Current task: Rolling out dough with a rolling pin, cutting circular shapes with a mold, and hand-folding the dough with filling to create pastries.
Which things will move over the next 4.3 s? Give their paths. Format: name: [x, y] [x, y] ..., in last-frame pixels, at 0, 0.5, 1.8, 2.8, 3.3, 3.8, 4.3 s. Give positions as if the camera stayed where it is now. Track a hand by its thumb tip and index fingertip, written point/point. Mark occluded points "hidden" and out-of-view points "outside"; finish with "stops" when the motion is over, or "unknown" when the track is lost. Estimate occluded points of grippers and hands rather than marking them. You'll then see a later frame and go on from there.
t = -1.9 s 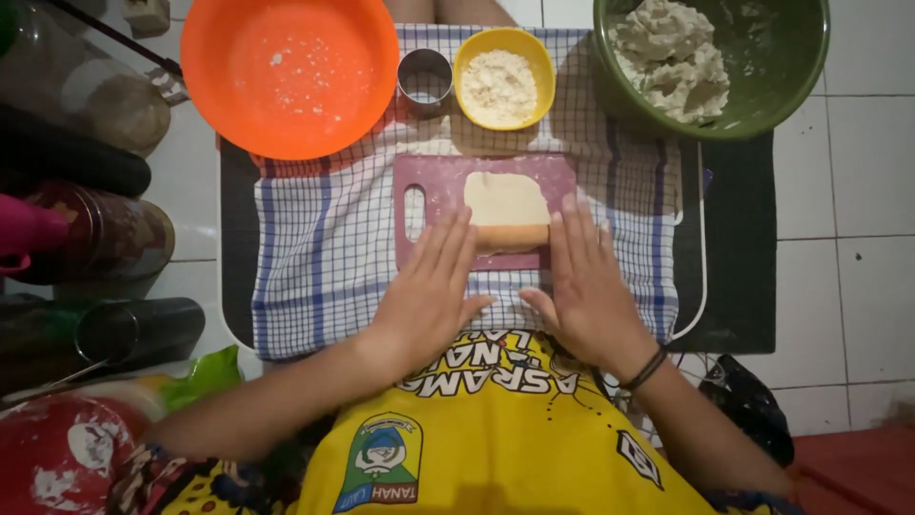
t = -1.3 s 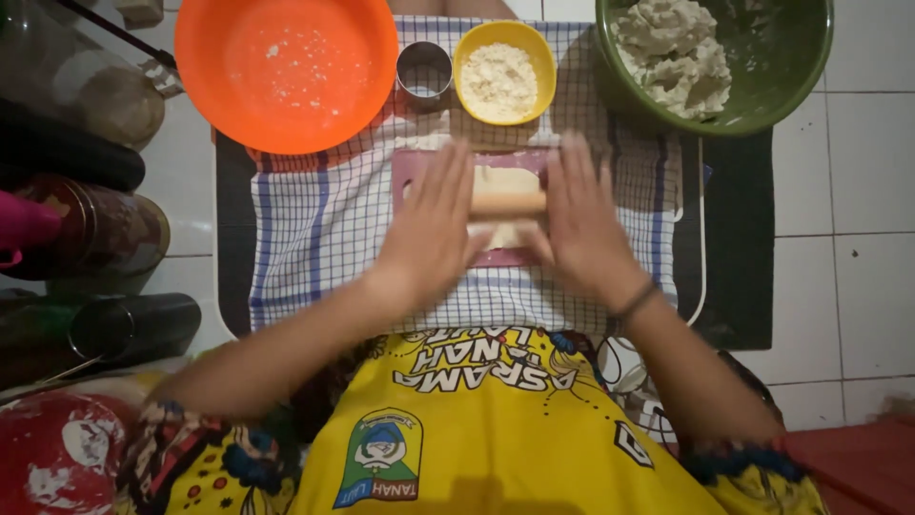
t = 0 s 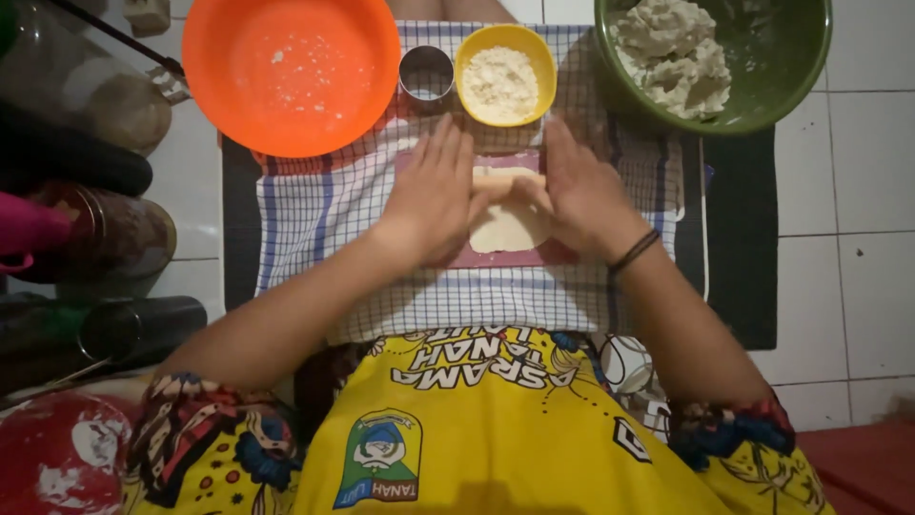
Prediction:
wooden rolling pin: [508, 182] [503, 227] [583, 159] [590, 169] stops
pink cutting board: [486, 209] [486, 209] [477, 227] [484, 228] [481, 236] stops
dough sheet: [508, 212] [508, 212] [508, 212] [498, 227] [500, 234] stops
left hand: [502, 196]/[467, 135] [485, 280]/[468, 205] [467, 275]/[451, 207] [446, 255]/[451, 209] [371, 133]/[365, 92] [375, 130]/[354, 118] [353, 134]/[356, 104]
right hand: [513, 187]/[542, 119] [532, 250]/[530, 214] [599, 199]/[624, 180] [611, 205]/[639, 219] [563, 181]/[567, 145] [529, 175]/[528, 164] [711, 207]/[708, 203]

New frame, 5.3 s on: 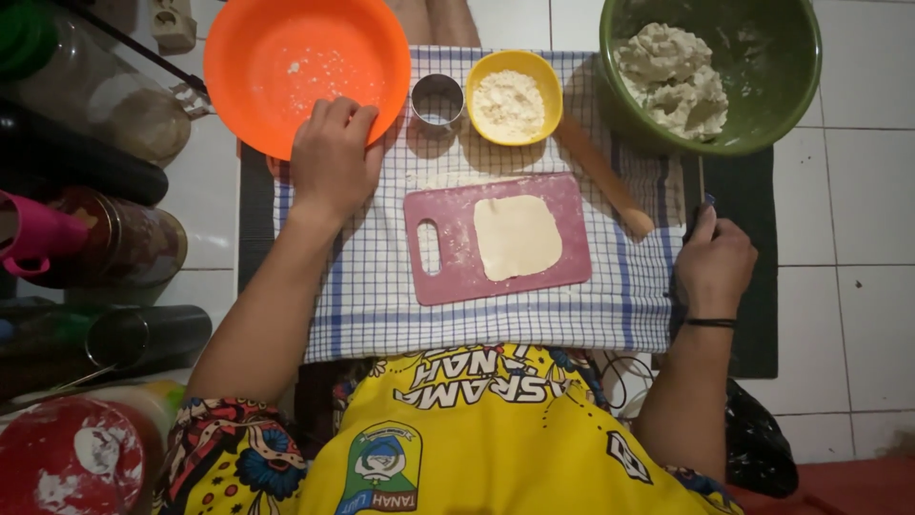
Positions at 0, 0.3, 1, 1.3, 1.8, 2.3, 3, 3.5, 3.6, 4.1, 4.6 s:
metal ring cutter: [436, 100] [436, 100] [432, 101] [435, 122] [490, 190] [518, 227] stops
left hand: [375, 138]/[373, 114] [396, 137]/[377, 107] [427, 144]/[421, 115] [418, 152]/[415, 138] [482, 209]/[468, 189] [496, 247]/[510, 197] [492, 255]/[504, 195] stops
right hand: [710, 214]/[699, 239] [697, 223]/[725, 216] [533, 207]/[531, 198] [531, 214]/[533, 198] [514, 230]/[530, 174] [504, 260]/[518, 186] [503, 271]/[505, 194] [505, 260]/[510, 208] [507, 272]/[511, 212] [505, 265]/[505, 188] [507, 263]/[508, 205]

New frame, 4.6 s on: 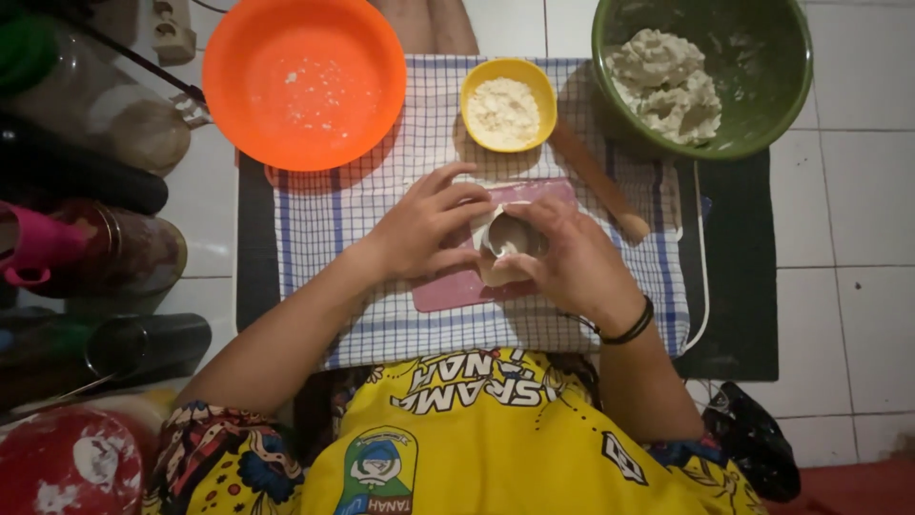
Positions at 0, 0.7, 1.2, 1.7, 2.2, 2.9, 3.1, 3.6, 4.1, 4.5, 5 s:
right hand: [506, 270]/[505, 213] [507, 267]/[500, 216] [505, 266]/[496, 212] [506, 269]/[496, 216] [510, 270]/[491, 213] [496, 260]/[517, 209] [500, 262]/[515, 209] [495, 272]/[510, 208] [489, 283]/[493, 209] [500, 282]/[495, 210] [494, 265]/[510, 210]

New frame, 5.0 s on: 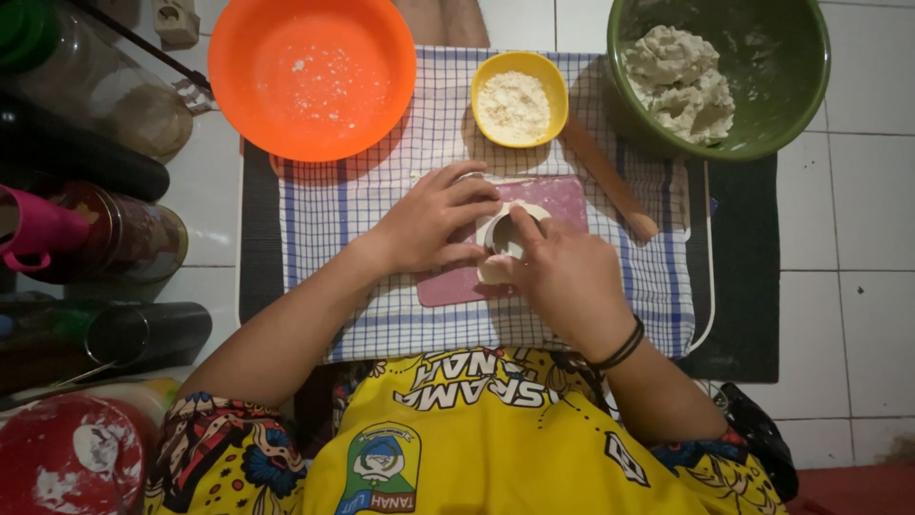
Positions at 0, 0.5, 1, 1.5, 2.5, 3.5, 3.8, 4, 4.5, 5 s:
metal ring cutter: [515, 236] [515, 239] [499, 189] [457, 143] [443, 145] stops
round dough disc: hidden hidden [509, 240] [509, 240] [509, 240] [508, 241] [507, 243] [506, 231] [481, 182] [380, 161]
left hand: [487, 256]/[501, 207] [503, 271]/[516, 224] [481, 211]/[476, 196] [457, 172]/[440, 154] [493, 232]/[488, 218] [488, 223]/[490, 214] [490, 228]/[496, 212] [494, 237]/[503, 213] [467, 201]/[472, 186] [362, 168]/[360, 152]
right hand: [500, 260]/[517, 205] [574, 205]/[575, 171] [567, 204]/[570, 186] [559, 206]/[557, 198] [518, 247]/[509, 225] [519, 256]/[517, 237] [508, 263]/[500, 233] [519, 247]/[506, 224] [488, 193]/[479, 157] [388, 153]/[387, 141]

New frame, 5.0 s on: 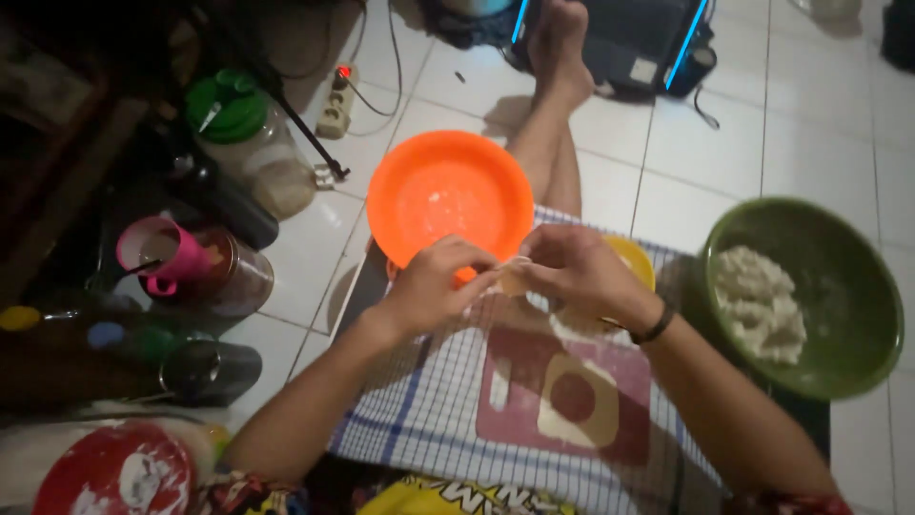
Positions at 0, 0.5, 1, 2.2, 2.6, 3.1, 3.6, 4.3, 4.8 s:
dough sheet: [579, 402] [579, 402] [579, 402] [598, 381] [597, 355] [616, 343] [607, 332] [611, 309] [639, 303]
round dough disc: [510, 278] [431, 188] [414, 178] [447, 161] stops
left hand: [495, 279]/[497, 266] [416, 186]/[412, 180] [409, 172]/[409, 157] [584, 363]/[578, 345] [588, 348]/[600, 317] [598, 344]/[607, 313] [597, 390]/[617, 308] [609, 318]/[615, 337] [626, 324]/[619, 327]
right hand: [518, 273]/[518, 264] [444, 182]/[447, 175] [441, 173]/[442, 148] [620, 378]/[626, 363] [616, 344]/[618, 330] [631, 337]/[628, 339] [632, 324]/[621, 316] [620, 327]/[623, 313] [620, 304]/[633, 284]

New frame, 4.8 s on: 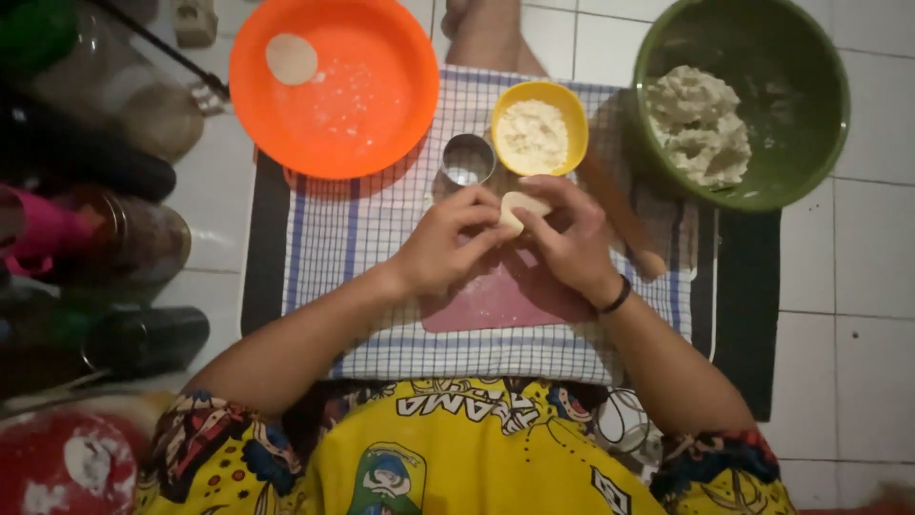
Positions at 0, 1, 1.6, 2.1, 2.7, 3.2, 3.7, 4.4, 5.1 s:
dough sheet: [520, 212] [499, 248] [496, 241] [497, 235] [498, 243] stops
left hand: [516, 236]/[510, 241] [502, 253]/[502, 231] [490, 236]/[492, 224] [503, 265]/[506, 217] [506, 273]/[501, 211] [497, 255]/[494, 217] [493, 253]/[498, 236] [499, 262]/[500, 237] [487, 236]/[487, 256]
right hand: [512, 212]/[521, 187] [488, 246]/[484, 259] [495, 260]/[476, 207] [487, 241]/[499, 261] [491, 243]/[505, 263] [503, 241]/[491, 267] [495, 251]/[485, 278] [498, 243]/[510, 285] [484, 269]/[501, 275]

